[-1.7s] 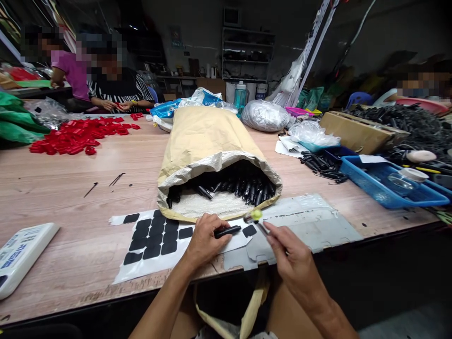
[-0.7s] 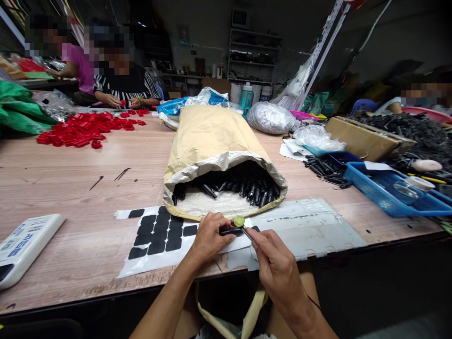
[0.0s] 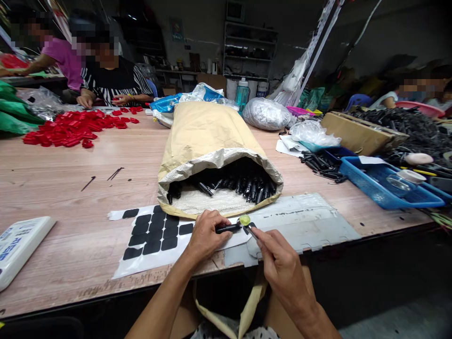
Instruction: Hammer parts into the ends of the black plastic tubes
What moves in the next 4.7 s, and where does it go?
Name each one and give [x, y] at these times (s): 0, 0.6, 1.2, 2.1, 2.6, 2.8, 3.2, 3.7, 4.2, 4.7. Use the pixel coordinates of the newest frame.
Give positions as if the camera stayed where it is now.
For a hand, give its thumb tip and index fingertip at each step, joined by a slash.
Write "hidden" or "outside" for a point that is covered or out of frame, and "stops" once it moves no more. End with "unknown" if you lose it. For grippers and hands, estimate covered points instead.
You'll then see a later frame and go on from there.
small mallet with yellow tip: [253, 233] [294, 219] [296, 222] [296, 222] [296, 222] [296, 222] [296, 222] [296, 222] [294, 220] [280, 221]
black plastic tube: [226, 228] [227, 228] [230, 230] [233, 231] [242, 280] [241, 303] hidden hidden hidden hidden
black plastic tube: [204, 188] [204, 188] [204, 188] [204, 188] [204, 188] [204, 188] [204, 188] [204, 187] [234, 225] [233, 228]
left hand: [228, 232]/[232, 228] [230, 232]/[231, 227] [232, 233]/[233, 229] [231, 230]/[235, 229] [241, 290]/[245, 283] [234, 305]/[237, 303] [227, 302]/[232, 291] [210, 186]/[203, 195] [234, 230]/[233, 227] [234, 233]/[236, 228]
right hand: [265, 242]/[251, 227] [293, 221]/[290, 211] [239, 234]/[238, 228] [234, 242]/[238, 234] [269, 247]/[253, 230] [268, 240]/[254, 226] [257, 241]/[250, 231] [255, 241]/[250, 232] [284, 216]/[283, 207] [283, 224]/[277, 218]

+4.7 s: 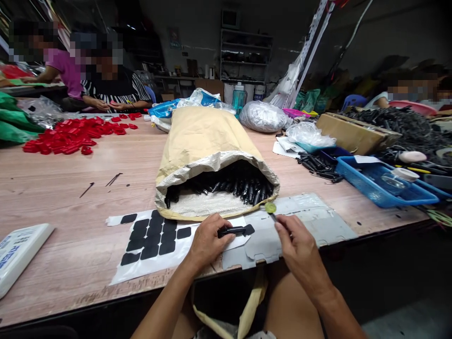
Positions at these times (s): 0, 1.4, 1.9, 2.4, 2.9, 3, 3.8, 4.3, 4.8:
left hand: [232, 235]/[233, 231] [228, 224]/[224, 239] [230, 224]/[226, 237] [234, 282]/[234, 313] [228, 260]/[224, 269] [228, 264]/[226, 272] [199, 184]/[183, 186] [197, 180]/[184, 186] unknown

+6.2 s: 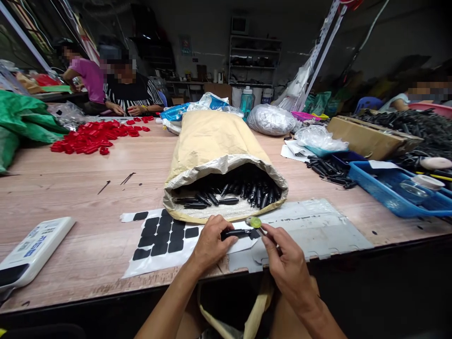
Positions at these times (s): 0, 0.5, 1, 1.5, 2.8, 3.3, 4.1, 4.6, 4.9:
small mallet with yellow tip: [264, 234] [256, 236] [279, 229] [294, 224] stops
black plastic tube: [233, 233] [234, 232] [235, 229] [234, 225] [231, 307] hidden hidden hidden hidden
black plastic tube: [228, 202] [228, 202] [228, 202] [228, 202] [228, 202] [228, 202] [228, 202] [232, 201] [232, 231]
left hand: [235, 237]/[236, 233] [234, 237]/[235, 233] [233, 228]/[234, 233] [230, 220]/[229, 238] [231, 298]/[237, 308] unknown
right hand: [269, 237]/[261, 224] [258, 242]/[250, 227] [283, 233]/[277, 221] [296, 227]/[291, 218] stops

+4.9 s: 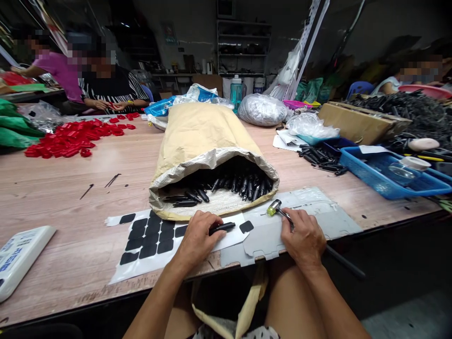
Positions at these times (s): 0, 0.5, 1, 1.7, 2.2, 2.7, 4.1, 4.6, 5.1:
small mallet with yellow tip: [285, 216] [252, 228] [246, 228] [290, 215] [292, 212] stops
black plastic tube: [222, 228] [221, 229] [222, 228] [218, 228] [220, 226] [217, 223] [234, 299] hidden hidden
left hand: [224, 230]/[224, 226] [224, 233]/[224, 229] [224, 233]/[225, 228] [218, 232]/[220, 225] [223, 229]/[223, 222] [214, 217]/[218, 232] [229, 297]/[230, 306] unknown
right hand: [287, 217]/[284, 209] [257, 231]/[247, 218] [249, 235]/[240, 220] [292, 218]/[287, 210] [292, 213]/[288, 205] stops

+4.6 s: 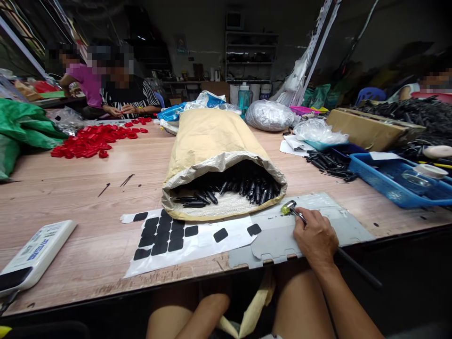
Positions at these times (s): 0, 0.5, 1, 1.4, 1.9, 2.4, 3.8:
small mallet with yellow tip: [299, 216] [299, 215] [299, 215] [299, 216] [299, 216] [274, 223] [299, 215]
black plastic tube: [194, 204] [194, 204] [195, 204] [196, 205] [236, 230] [234, 231] [232, 225]
right hand: [300, 217]/[297, 209] [300, 218]/[298, 210] [300, 217]/[297, 209] [300, 217]/[297, 210] [300, 217]/[297, 209] [278, 227]/[272, 215] [301, 218]/[294, 211]

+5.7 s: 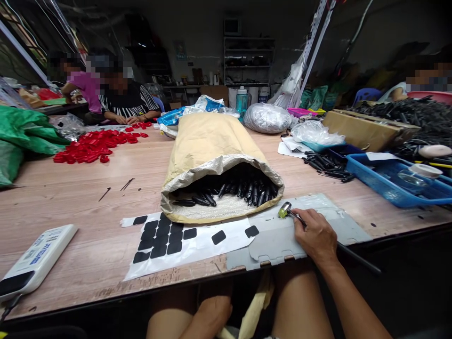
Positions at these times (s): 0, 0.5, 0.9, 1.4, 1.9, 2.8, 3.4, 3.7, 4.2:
small mallet with yellow tip: [297, 217] [296, 216] [297, 217] [298, 216] [249, 236] [304, 217] [305, 214] stops
black plastic tube: [184, 202] [187, 202] [206, 208] [232, 231] [230, 232] [232, 228] [232, 227] [243, 271] hidden
left hand: [233, 302]/[238, 272] [184, 205]/[191, 200] [208, 213]/[209, 208] [234, 235]/[235, 229] [233, 235]/[237, 231] [232, 224]/[233, 234] [230, 222]/[229, 236] [241, 271]/[243, 276] unknown
right hand: [298, 219]/[293, 211] [298, 219]/[294, 211] [299, 219]/[294, 211] [300, 217]/[294, 209] [254, 239]/[242, 226] [305, 219]/[299, 212] [305, 216]/[300, 207] stops

